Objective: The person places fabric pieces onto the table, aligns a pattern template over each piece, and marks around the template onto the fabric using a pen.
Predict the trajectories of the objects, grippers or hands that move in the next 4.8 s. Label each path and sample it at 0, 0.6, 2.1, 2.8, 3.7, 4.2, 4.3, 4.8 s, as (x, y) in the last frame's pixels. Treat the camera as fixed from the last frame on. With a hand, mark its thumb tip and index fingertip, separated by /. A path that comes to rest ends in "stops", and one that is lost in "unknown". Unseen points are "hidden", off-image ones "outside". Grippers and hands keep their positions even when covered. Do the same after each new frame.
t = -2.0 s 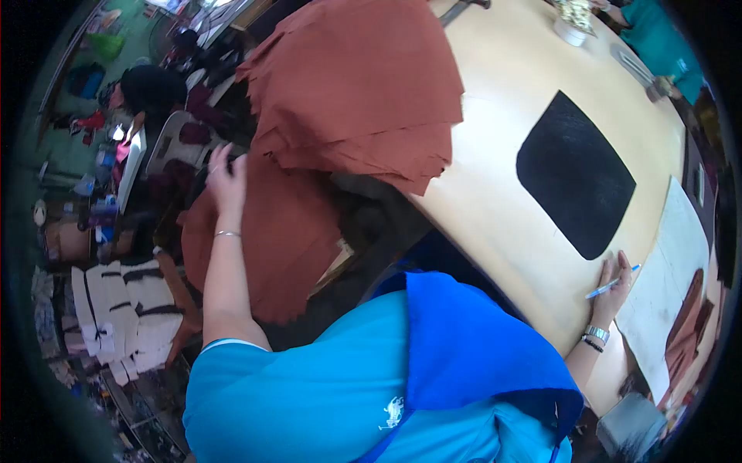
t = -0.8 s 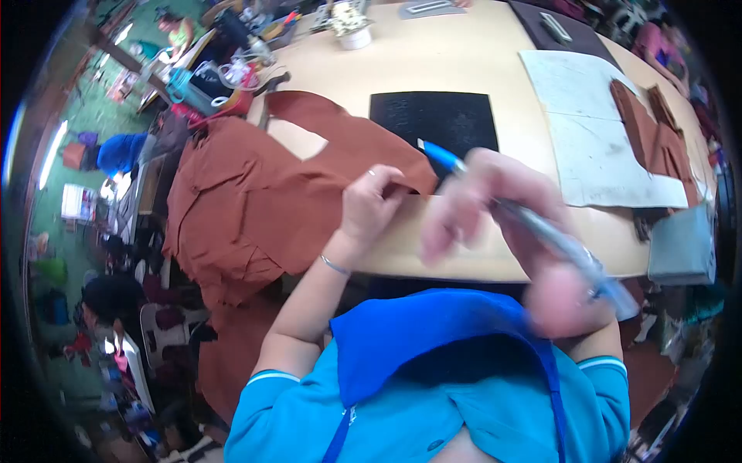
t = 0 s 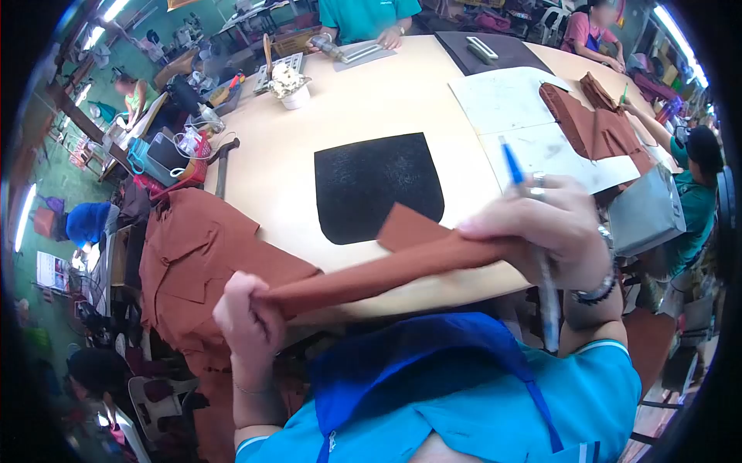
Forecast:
blue ballpoint pen: (536, 237) (477, 60) (568, 219) hidden (525, 196) (510, 203) (509, 201) (504, 195)
white U-shaped pattern template: (516, 127) (516, 127) (526, 137) (557, 89) (404, 223) (403, 223) (402, 222) (401, 217)
rust-brown fabric piece: (383, 272) (378, 149) (415, 291) stops
left hand: (260, 285)/(261, 279) (261, 116)/(257, 120) (371, 287)/(382, 261) (401, 311)/(402, 286) (305, 229)/(295, 215) (312, 232)/(295, 218) stops
right hand: (480, 248)/(473, 226) (453, 51)/(454, 50) (571, 194)/(572, 195) (601, 87)/(601, 83) (495, 186)/(496, 170) (489, 200)/(501, 183) stops

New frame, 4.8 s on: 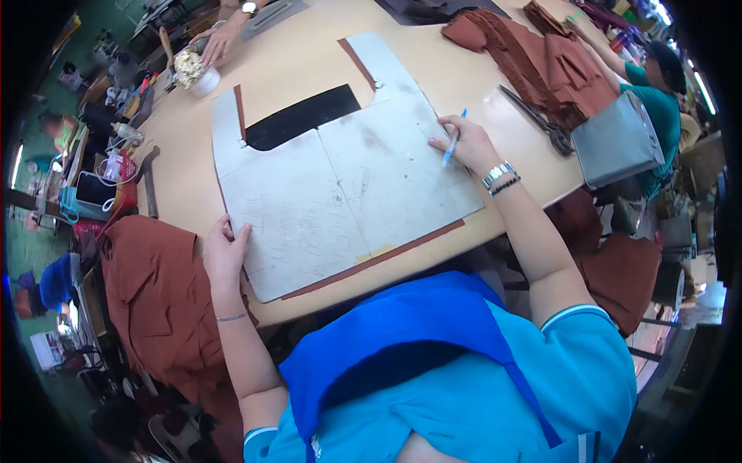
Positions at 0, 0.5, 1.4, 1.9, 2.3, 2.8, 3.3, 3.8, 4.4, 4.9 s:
blue ballpoint pen: (453, 138) (465, 143) (471, 145) (449, 123) (379, 113) (345, 122) (337, 104) (264, 125) (296, 100) (407, 78)
left hand: (247, 228)/(226, 217) (240, 229)/(227, 215) (241, 229)/(227, 218) (293, 159)/(286, 139) (304, 155)/(301, 138) (293, 167)/(286, 153) (287, 173)/(264, 156) (290, 175)/(260, 153) (291, 175)/(265, 155) (291, 174)/(267, 155)
right hand: (431, 144)/(443, 124) (445, 142)/(448, 128) (446, 142)/(449, 127) (433, 101)/(414, 107) (349, 121)/(346, 116) (324, 129)/(326, 129) (312, 112)/(313, 110) (248, 143)/(252, 141) (274, 114)/(276, 112) (383, 85)/(386, 87)

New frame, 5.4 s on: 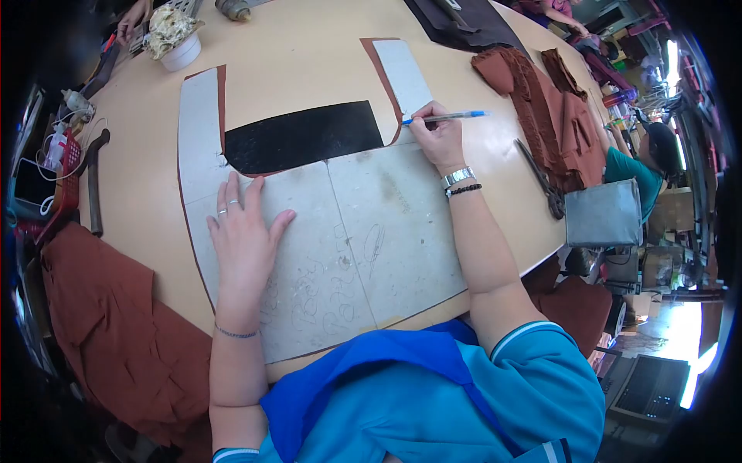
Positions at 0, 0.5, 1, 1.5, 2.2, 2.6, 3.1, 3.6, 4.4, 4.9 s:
blue ballpoint pen: (444, 117) (490, 215) (524, 226) (586, 214) (440, 224) (438, 228) (439, 230) (420, 305) (630, 388) outside
white U-shaped pattern template: (345, 231) (345, 237) (365, 244) (535, 129) (527, 128) stops
rust-brown fabric piece: (383, 81) (383, 81) (383, 81) (335, 217) outside outside outside outside hidden hidden
rust-brown fabric piece: (114, 318) (114, 318) (114, 318) (114, 318) (114, 318) (114, 318) (92, 309) (250, 288) (433, 401) outside
left hand: (287, 213)/(255, 180) (285, 222)/(258, 185) (247, 238)/(191, 214) (223, 230)/(198, 216) outside outside (101, 366)/(97, 362) (397, 309)/(396, 300) outside unknown
right hand: (413, 118)/(415, 120) (475, 192)/(474, 189) (488, 220)/(481, 203) (591, 198)/(614, 198) (419, 221)/(419, 191) (421, 224)/(420, 198) (421, 227)/(422, 201) (398, 300)/(395, 288) (600, 396)/(604, 390) outside

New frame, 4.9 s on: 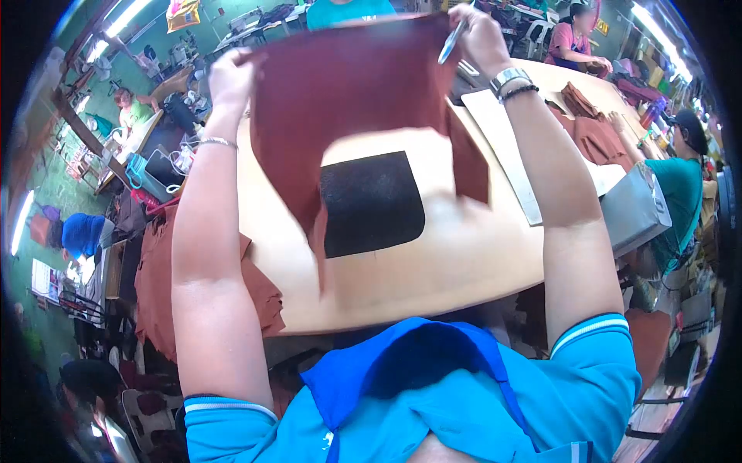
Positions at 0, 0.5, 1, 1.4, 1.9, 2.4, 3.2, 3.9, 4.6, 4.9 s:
blue ballpoint pen: (454, 35) (473, 165) (482, 251) (498, 264) (415, 212) (328, 149) (364, 166) (575, 194) (555, 177) (538, 164)
white U-shaped pattern template: (510, 150) (510, 150) (510, 150) (510, 150) (510, 150) (510, 150) (510, 150) (523, 148) (447, 115) (408, 196)
rust-brown fabric piece: (348, 87) (370, 142) (381, 224) (385, 239) (378, 245) (371, 242) (406, 300) stops
left hand: (263, 56)/(259, 56) (299, 195)/(300, 189) (316, 286)/(320, 278) (322, 306)/(321, 299) (349, 222)/(331, 193) (343, 232)/(317, 198) (342, 232)/(316, 199) unknown
right hand: (455, 25)/(448, 18) (465, 155)/(458, 145) (478, 240)/(472, 237) (493, 253)/(487, 247) (403, 213)/(406, 194) (316, 150)/(329, 148) (351, 165)/(356, 154) (566, 184)/(576, 200) (523, 94)/(503, 95) (492, 150)/(478, 143)

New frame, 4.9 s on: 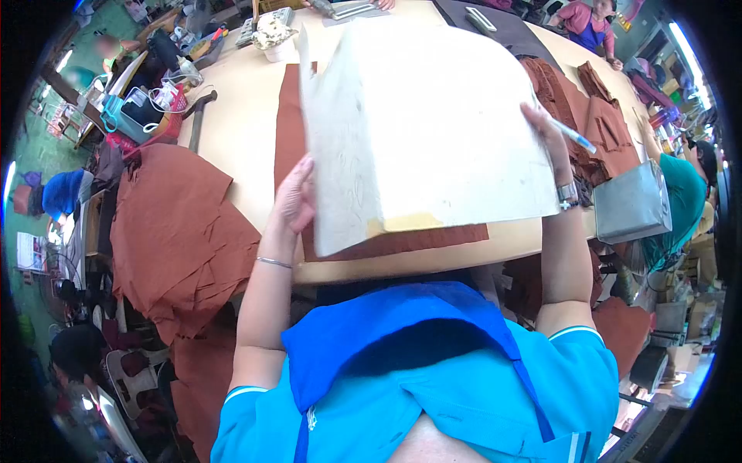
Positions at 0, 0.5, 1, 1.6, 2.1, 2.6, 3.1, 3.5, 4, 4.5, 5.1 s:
blue ballpoint pen: (568, 132) (508, 181) (502, 178) (499, 174) (508, 188) (514, 184) (534, 168) (493, 147) (413, 119) (409, 125) (356, 98)
white U-shaped pattern template: (417, 139) (391, 185) (388, 183) (388, 176) (391, 175) (388, 179) stops
left hand: (307, 160)/(317, 155) (292, 191)/(276, 176) (290, 185)/(273, 170) (290, 187)/(272, 170) (282, 185)/(271, 171) (284, 187)/(270, 173) (314, 160)/(303, 138) (367, 143)/(365, 121) (367, 146)/(365, 126) (362, 150)/(359, 128) (350, 163)/(327, 128)
right hand: (523, 105)/(505, 95) (482, 176)/(495, 157) (479, 175)/(493, 153) (482, 173)/(494, 156) (491, 172)/(498, 158) (491, 173)/(496, 159) (529, 147)/(514, 144) (473, 130)/(469, 125) (391, 119)/(392, 118) (388, 123)/(392, 125) (333, 104)/(333, 104)

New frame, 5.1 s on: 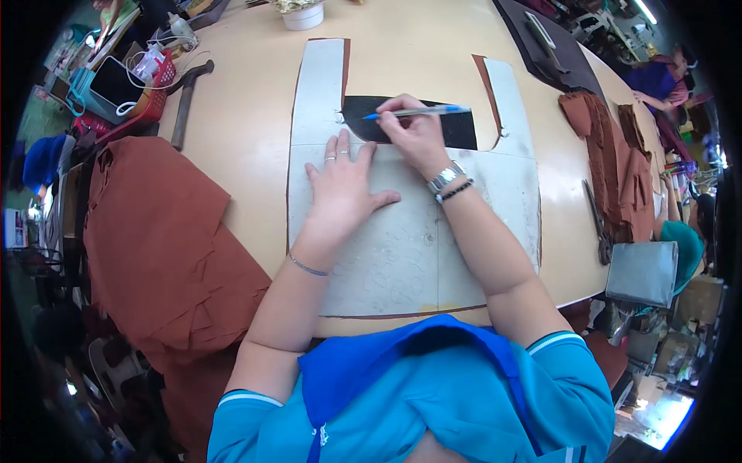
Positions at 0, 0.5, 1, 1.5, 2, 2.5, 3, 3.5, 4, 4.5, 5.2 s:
blue ballpoint pen: (414, 112) (385, 110) (428, 99) (538, 144) (535, 143) (554, 225) (575, 245) (635, 276) (516, 233) stops
white U-shaped pattern template: (427, 226) (427, 226) (427, 226) (427, 226) (427, 226) (434, 228) (433, 234) (593, 183) (583, 174) stops
rust-brown fabric piece: (488, 93) (488, 93) (488, 93) (488, 93) (488, 93) (488, 93) (488, 93) (488, 93) (187, 319) (205, 411) (238, 419)
rust-brown fabric piece: (160, 226) (160, 226) (160, 226) (160, 226) (160, 226) (160, 226) (160, 226) (160, 226) (160, 226) (160, 226) (144, 225)
right hand: (382, 115)/(380, 113) (356, 118)/(359, 116) (402, 96)/(398, 97) (517, 136)/(517, 138) (515, 137)/(514, 139) (544, 206)/(547, 209) (556, 226)/(552, 213) (642, 253)/(660, 258) (502, 222)/(507, 202) stops

